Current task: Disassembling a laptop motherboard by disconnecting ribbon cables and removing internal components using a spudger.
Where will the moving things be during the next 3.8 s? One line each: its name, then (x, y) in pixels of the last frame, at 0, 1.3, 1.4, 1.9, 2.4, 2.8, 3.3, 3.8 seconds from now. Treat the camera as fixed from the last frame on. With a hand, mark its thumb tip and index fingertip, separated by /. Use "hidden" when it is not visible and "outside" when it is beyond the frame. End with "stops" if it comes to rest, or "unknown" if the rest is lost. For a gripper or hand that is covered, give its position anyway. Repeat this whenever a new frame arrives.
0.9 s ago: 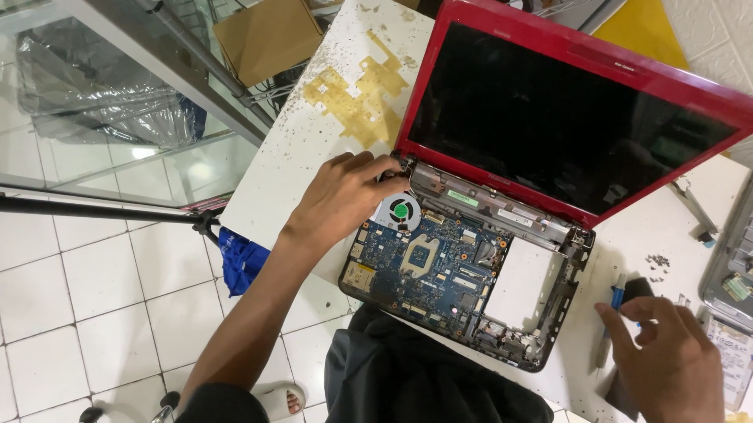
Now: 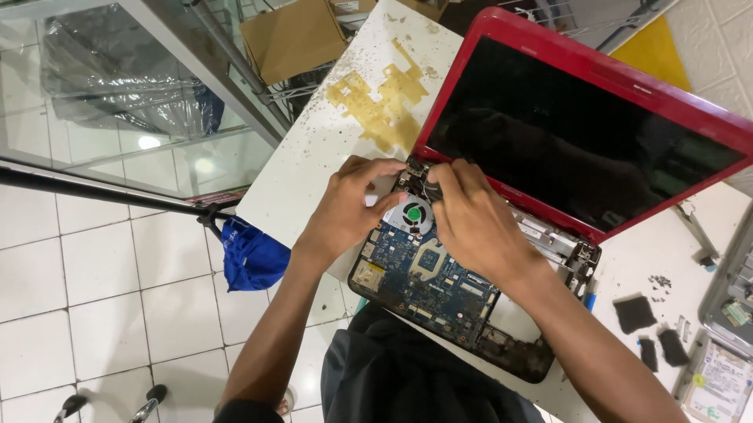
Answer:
thin black laptop cable: (428, 189) (413, 182) (417, 183) (421, 182) (415, 179) (410, 187) stops
left hand: (406, 198)/(408, 166) (403, 188)/(409, 176) (403, 188)/(412, 177) (406, 178)/(407, 178) (399, 181)/(408, 178) (407, 196)/(406, 163) (412, 204)/(402, 150) (412, 203)/(399, 154)
right hand: (437, 201)/(430, 184) (426, 183)/(425, 176) (430, 195)/(430, 182) (434, 184)/(425, 177) (423, 182)/(420, 177) (418, 186)/(417, 189) (411, 185)/(412, 188) (416, 189)/(417, 194)

